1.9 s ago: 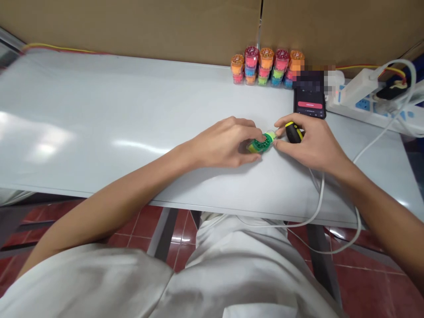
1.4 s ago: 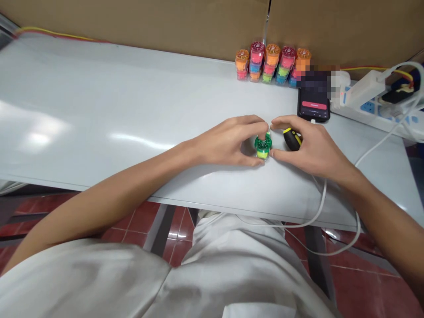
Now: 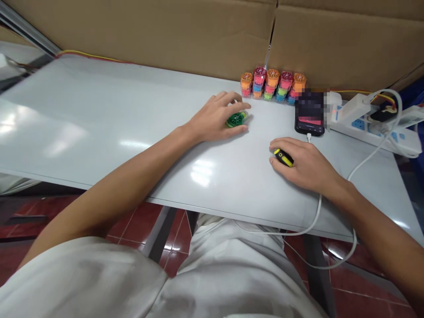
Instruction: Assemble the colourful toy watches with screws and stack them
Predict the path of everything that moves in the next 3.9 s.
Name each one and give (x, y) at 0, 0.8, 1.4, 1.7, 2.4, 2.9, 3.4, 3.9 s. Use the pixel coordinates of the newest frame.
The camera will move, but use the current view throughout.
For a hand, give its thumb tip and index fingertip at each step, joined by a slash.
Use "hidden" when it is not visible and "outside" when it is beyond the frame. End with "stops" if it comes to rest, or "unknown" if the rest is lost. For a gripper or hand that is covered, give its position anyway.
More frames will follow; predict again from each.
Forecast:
green toy watch: (236, 119) hidden hidden hidden (247, 73) stops
black and yellow screwdriver: (284, 158) (282, 158) (281, 158) (280, 158) (273, 151) (273, 162) (267, 159) (274, 159)
left hand: (246, 128)/(249, 111) (266, 99)/(249, 71) (270, 93)/(250, 54) (271, 90)/(253, 53) (256, 112)/(237, 108) (266, 169)/(251, 165) (268, 162)/(258, 152) (272, 169)/(259, 156)
right hand: (275, 159)/(269, 152) (274, 157)/(268, 154) (273, 158)/(269, 154) (272, 157)/(268, 154) (275, 157)/(267, 146) (271, 169)/(259, 161) (272, 163)/(260, 153) (272, 167)/(262, 156)

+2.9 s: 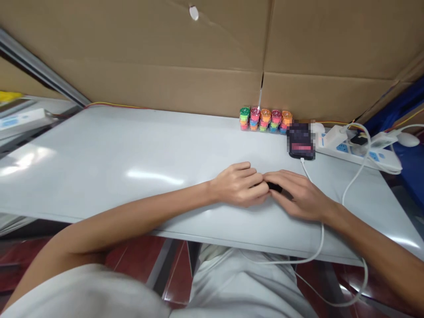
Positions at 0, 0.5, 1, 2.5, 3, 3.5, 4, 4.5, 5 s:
black and yellow screwdriver: (275, 187) (269, 185) (276, 184) (271, 178) (272, 176) (267, 176) (263, 179) (261, 178) (260, 176)
left hand: (270, 194)/(255, 191) (271, 187)/(261, 178) (275, 194)/(262, 182) (269, 182)/(269, 177) (269, 182)/(268, 175) (267, 180)/(268, 175) (264, 181)/(266, 178) stops
right hand: (274, 194)/(263, 187) (274, 188)/(262, 179) (275, 192)/(265, 182) (270, 183)/(267, 169) (265, 183)/(261, 169) unknown

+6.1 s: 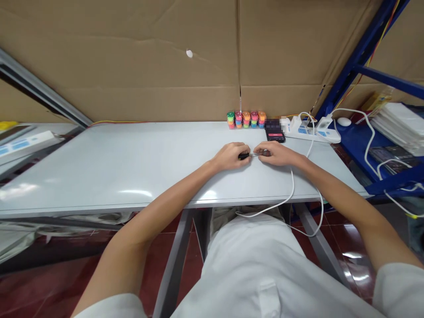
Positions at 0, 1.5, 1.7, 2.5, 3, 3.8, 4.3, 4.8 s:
left hand: (248, 157)/(248, 157) (251, 158)/(256, 153) (251, 158)/(254, 154) (250, 159)/(254, 155) (250, 157)/(255, 153) (231, 132)/(231, 120) (232, 125)/(232, 116) (226, 123)/(227, 118)

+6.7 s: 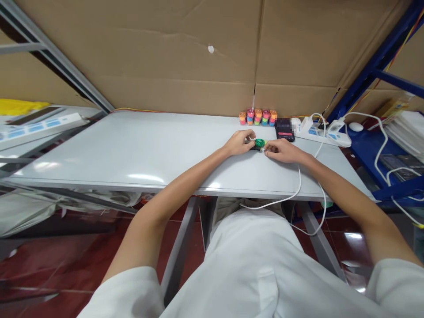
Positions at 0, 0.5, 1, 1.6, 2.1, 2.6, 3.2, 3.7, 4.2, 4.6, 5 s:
green toy watch: (259, 143) (263, 140) (266, 140) (266, 140) (266, 136) (269, 140) (265, 141) (261, 140) stops
black and yellow screwdriver: (257, 149) (263, 152) (262, 151) (262, 151) (262, 151) (262, 151) (262, 151) (257, 149) (263, 156) (266, 154) (264, 140)
left hand: (258, 144)/(257, 137) (267, 143)/(267, 137) (271, 145)/(271, 138) (263, 144)/(269, 140) (264, 140)/(270, 136) (274, 129)/(271, 131) (263, 142)/(266, 140) (258, 141)/(257, 141) (259, 140)/(264, 139) (267, 159)/(263, 155) (269, 145)/(263, 144)
right hand: (265, 156)/(263, 150) (266, 158)/(264, 153) (273, 140)/(274, 131) (267, 140)/(268, 135) (266, 139)/(268, 135) (270, 133)/(271, 127) (272, 136)/(274, 131) (261, 155)/(259, 149) (269, 142)/(268, 135) (269, 141)/(269, 135) (267, 145)/(265, 141)

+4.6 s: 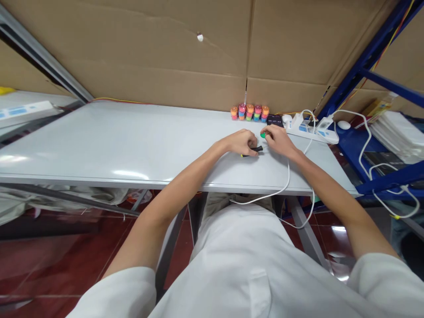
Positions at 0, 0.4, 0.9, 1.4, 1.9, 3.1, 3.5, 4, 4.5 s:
green toy watch: (251, 139) (250, 139) (249, 139) (258, 148) (257, 151) stops
black and yellow screwdriver: (256, 150) (254, 136) (259, 124) (276, 114) (270, 117) (267, 119) (268, 118) (271, 122) (266, 120)
left hand: (257, 155)/(252, 152) (259, 141)/(253, 140) (260, 120)/(258, 116) (256, 150)/(260, 146) stops
right hand: (259, 138)/(259, 131) (257, 141)/(255, 137) (260, 136)/(261, 137) (267, 125)/(269, 124) (263, 129)/(267, 130) (261, 131)/(266, 132) (262, 132)/(266, 132) (261, 133)/(261, 127) (260, 135)/(260, 132)

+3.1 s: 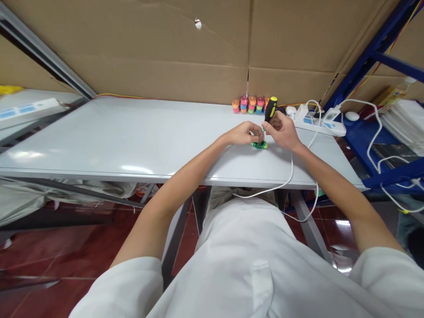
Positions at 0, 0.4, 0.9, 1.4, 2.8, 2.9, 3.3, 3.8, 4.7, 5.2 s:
black and yellow screwdriver: (270, 110) (270, 110) (274, 114) (268, 112) (273, 120) (272, 120) (272, 116) (268, 112) (265, 103) (259, 97)
left hand: (260, 141)/(263, 143) (260, 142)/(263, 142) (262, 142)/(263, 141) (261, 143)/(261, 142) (266, 141)/(260, 140) (265, 142)/(262, 140) (267, 142)/(261, 141) (266, 139)/(256, 137) (267, 134)/(261, 132) (267, 130)/(261, 129)
right hand: (263, 124)/(268, 125) (264, 124)/(268, 124) (263, 126)/(263, 120) (261, 128)/(262, 125) (261, 129)/(265, 109) (261, 129)/(265, 110) (259, 128)/(265, 110) (259, 129)/(266, 110) (261, 128)/(267, 108) (259, 139)/(257, 127)

